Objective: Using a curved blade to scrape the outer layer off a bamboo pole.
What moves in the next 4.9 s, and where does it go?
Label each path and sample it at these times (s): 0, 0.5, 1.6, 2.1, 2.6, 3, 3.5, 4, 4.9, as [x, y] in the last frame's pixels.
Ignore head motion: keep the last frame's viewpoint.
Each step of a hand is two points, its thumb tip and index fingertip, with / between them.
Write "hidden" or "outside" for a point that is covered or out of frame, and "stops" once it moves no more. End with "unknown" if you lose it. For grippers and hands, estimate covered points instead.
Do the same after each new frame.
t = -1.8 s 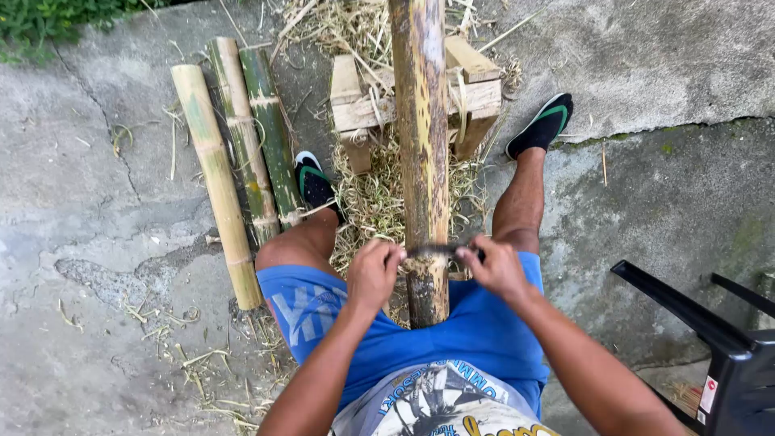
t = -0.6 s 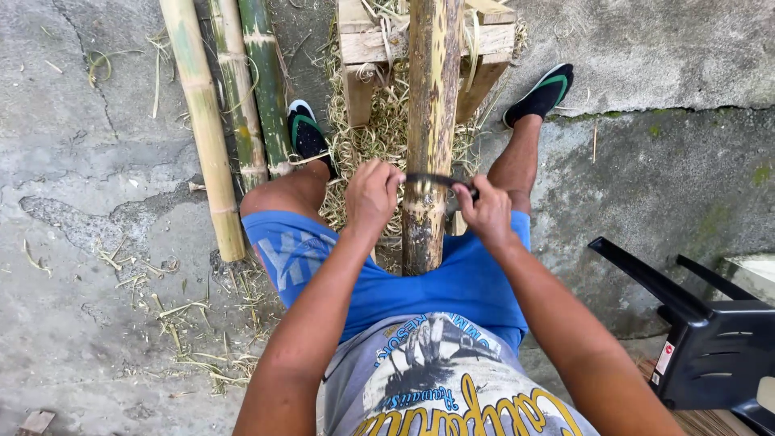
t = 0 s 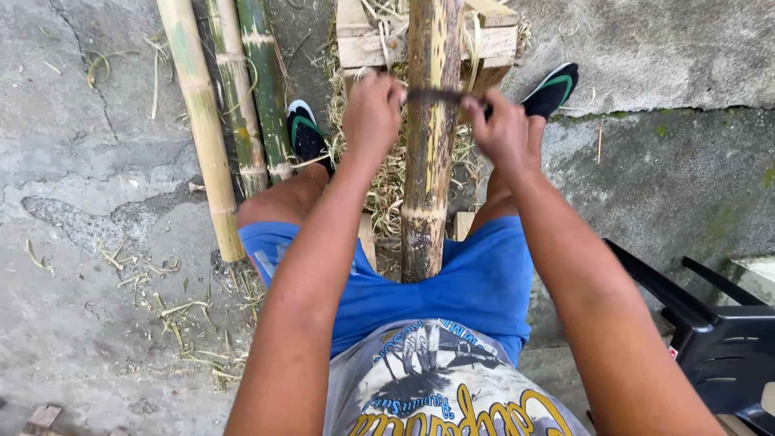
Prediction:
curved metal blade: [437, 96] [438, 109] [431, 146] [429, 218] [445, 101] [440, 170] [432, 224] [430, 169] [428, 227]
left hand: [399, 91]/[395, 100] [401, 105]/[396, 114] [395, 147]/[390, 154] [396, 224]/[392, 226] [414, 95]/[406, 102] [409, 166]/[401, 170] [401, 224]/[397, 225] [395, 166]/[392, 169] [393, 222]/[391, 222]
right hand: [467, 98]/[479, 105] [462, 117]/[483, 130] [455, 156]/[471, 166] [453, 222]/[462, 220] [469, 111]/[479, 121] [460, 174]/[469, 179] [455, 227]/[462, 227] [452, 175]/[465, 182] [451, 228]/[458, 229]

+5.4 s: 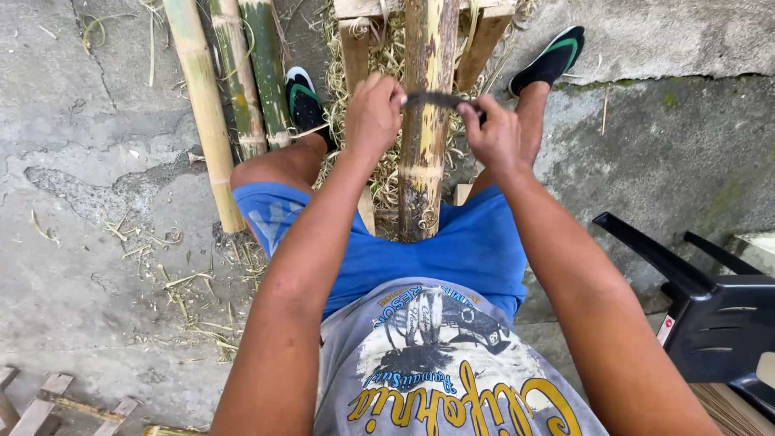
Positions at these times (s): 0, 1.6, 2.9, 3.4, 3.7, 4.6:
curved metal blade: [436, 98] outside outside [448, 63] [440, 141] outside
right hand: [461, 110]/[471, 118] outside [478, 4]/[478, 25] [470, 71]/[475, 88] [459, 149]/[466, 156] [481, 8]/[480, 29]

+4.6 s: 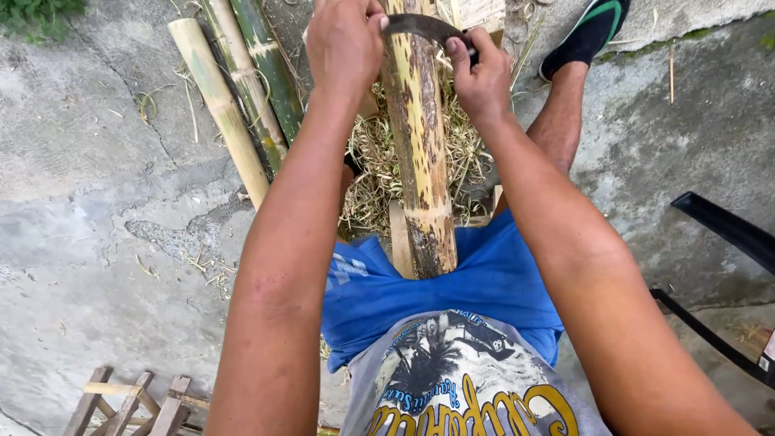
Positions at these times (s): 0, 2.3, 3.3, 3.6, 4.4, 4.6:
curved metal blade: [424, 24] outside [439, 171] [402, 86] [385, 65] [387, 55]
left hand: [382, 18]/[375, 27] outside [405, 180]/[402, 178] [452, 199]/[386, 165] [439, 201]/[401, 163] [389, 117]/[363, 89]
right hand: [452, 41]/[458, 59] outside [466, 179]/[473, 180] [445, 105]/[453, 120] [420, 74]/[439, 81] [420, 60]/[443, 66]

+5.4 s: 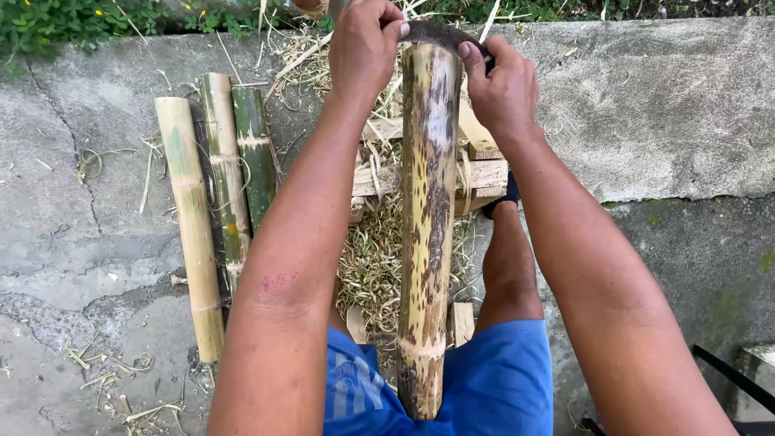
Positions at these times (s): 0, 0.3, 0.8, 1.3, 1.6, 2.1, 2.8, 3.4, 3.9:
curved metal blade: [440, 31] [440, 27] [443, 56] [438, 191] [437, 54] [433, 100] [436, 158] [441, 107] [438, 260]
left hand: [404, 24]/[397, 29] [405, 22]/[399, 28] [410, 51]/[403, 58] [402, 195]/[395, 196] [404, 48]/[396, 58] [396, 95]/[389, 107] [400, 155]/[396, 165] [403, 99]/[393, 111] [403, 257]/[395, 262]
right hand: [465, 48]/[476, 71] [467, 46]/[480, 68] [470, 67]/[479, 85] [461, 198]/[473, 206] [467, 65]/[479, 84] [459, 110]/[477, 128] [467, 166]/[472, 173] [470, 114]/[480, 131] [461, 262]/[479, 271]

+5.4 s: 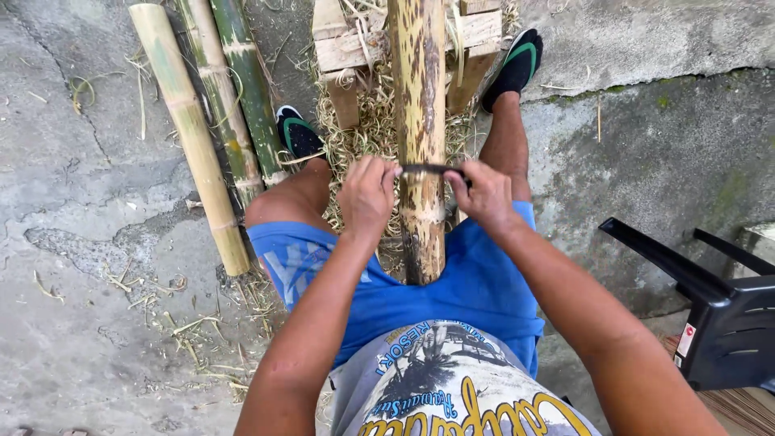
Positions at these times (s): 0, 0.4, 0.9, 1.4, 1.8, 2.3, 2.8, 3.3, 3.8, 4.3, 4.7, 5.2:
curved metal blade: [429, 168] [428, 207] [420, 55] [424, 207] [430, 143] outside [447, 97] [442, 218] [446, 33] [447, 35] [446, 127] [441, 211]
left hand: [398, 163]/[389, 170] [397, 209]/[394, 212] [382, 53]/[379, 59] [391, 209]/[387, 215] [401, 138]/[396, 143] unknown
right hand: [447, 173]/[461, 174] [452, 204]/[460, 205] [444, 62]/[463, 74] [443, 212]/[457, 215] [455, 147]/[464, 155] [474, 2]/[474, 4] [465, 103]/[480, 114] [460, 222]/[471, 222] [469, 46]/[467, 62] [467, 49]/[469, 71] [461, 134]/[470, 144] [457, 213]/[461, 212]

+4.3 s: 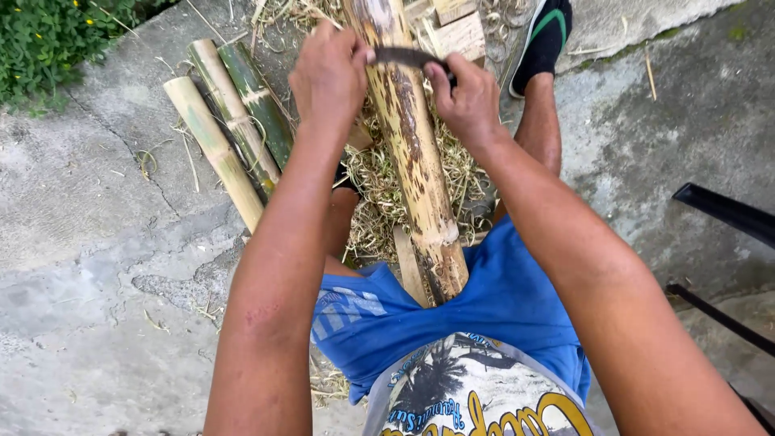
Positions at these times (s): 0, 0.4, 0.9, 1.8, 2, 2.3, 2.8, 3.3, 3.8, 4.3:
curved metal blade: [406, 56] [427, 147] [440, 232] [408, 94] [400, 58] outside [411, 158] outside outside outside
left hand: [371, 45]/[359, 52] [392, 144]/[386, 152] [410, 238]/[408, 238] outside outside [345, 7]/[341, 20] [375, 167]/[370, 171] outside outside outside
right hand: [434, 62]/[445, 82] [447, 151]/[462, 157] [460, 231]/[468, 227] unknown

